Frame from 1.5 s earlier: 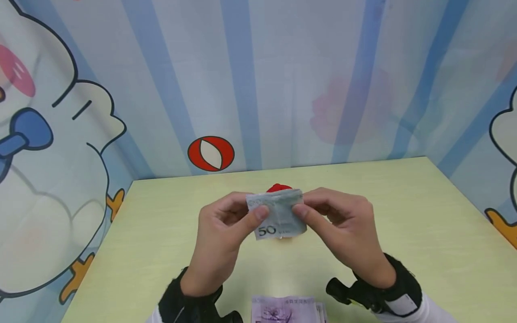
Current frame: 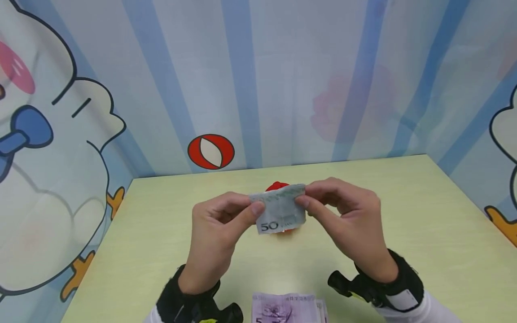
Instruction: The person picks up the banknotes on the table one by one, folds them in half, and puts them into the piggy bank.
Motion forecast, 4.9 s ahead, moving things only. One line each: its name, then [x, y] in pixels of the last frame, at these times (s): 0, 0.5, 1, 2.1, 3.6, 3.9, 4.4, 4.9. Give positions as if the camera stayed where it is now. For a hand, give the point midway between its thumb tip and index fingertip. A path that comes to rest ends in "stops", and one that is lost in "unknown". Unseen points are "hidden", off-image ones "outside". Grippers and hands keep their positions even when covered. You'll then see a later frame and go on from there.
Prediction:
gray-green 50 banknote: [279, 209] [277, 218] [280, 220] [281, 219] [278, 214] [277, 209] [276, 216] [278, 220]
left hand: [261, 201] [268, 207] [269, 204] [273, 208] [274, 213] [274, 207] [271, 207] [278, 211]
right hand: [298, 197] [291, 204] [287, 214] [285, 215] [277, 219] [278, 216] [274, 222] [278, 220]

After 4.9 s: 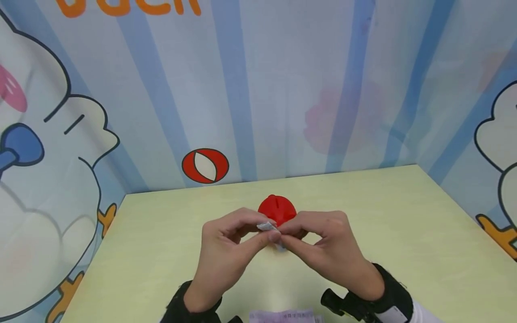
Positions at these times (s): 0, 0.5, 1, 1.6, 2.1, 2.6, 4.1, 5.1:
gray-green 50 banknote: [272, 232] [275, 227] [285, 203] [292, 194] [280, 190] [282, 187] [277, 198] hidden
left hand: [272, 223] [273, 217] [269, 198] [273, 211] stops
right hand: [273, 233] [275, 231] [285, 209] [288, 194] [278, 191] [279, 194] [274, 194] [278, 195]

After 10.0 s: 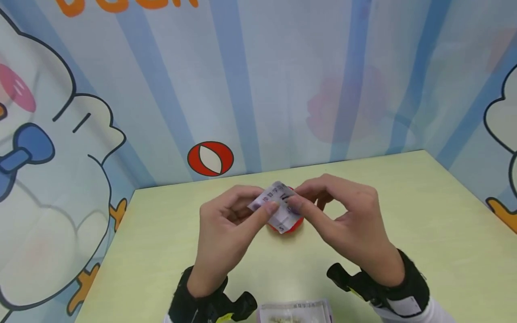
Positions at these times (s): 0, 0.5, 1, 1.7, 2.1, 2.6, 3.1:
purple 5 banknote: [277, 206] [283, 203] [280, 211] [292, 208] [278, 197] [275, 197] [272, 205]
left hand: [272, 199] [272, 199] [274, 201] [280, 205] [268, 197] stops
right hand: [291, 198] [301, 192] [286, 206] [291, 197] [287, 195] [278, 205] [275, 216]

